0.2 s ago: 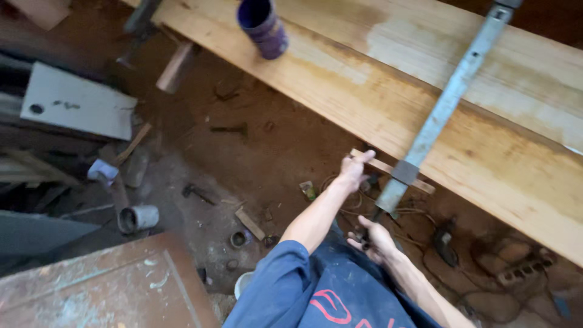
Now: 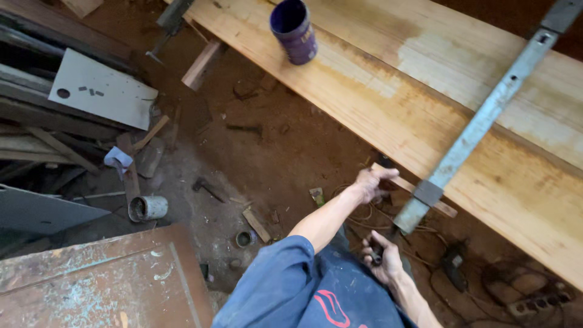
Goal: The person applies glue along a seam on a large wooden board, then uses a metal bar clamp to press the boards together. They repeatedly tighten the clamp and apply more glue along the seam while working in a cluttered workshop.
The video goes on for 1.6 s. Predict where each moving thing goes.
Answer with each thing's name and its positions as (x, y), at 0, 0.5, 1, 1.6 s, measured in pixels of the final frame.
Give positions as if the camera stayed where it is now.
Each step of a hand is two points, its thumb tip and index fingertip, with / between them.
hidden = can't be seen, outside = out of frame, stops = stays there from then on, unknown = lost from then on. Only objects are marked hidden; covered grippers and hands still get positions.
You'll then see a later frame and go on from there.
metal bar clamp: (478, 126) (485, 134) (481, 136) (477, 138)
right hand: (375, 234)/(371, 240) (383, 241)/(382, 248) (377, 251)/(383, 253) (385, 233)/(380, 240)

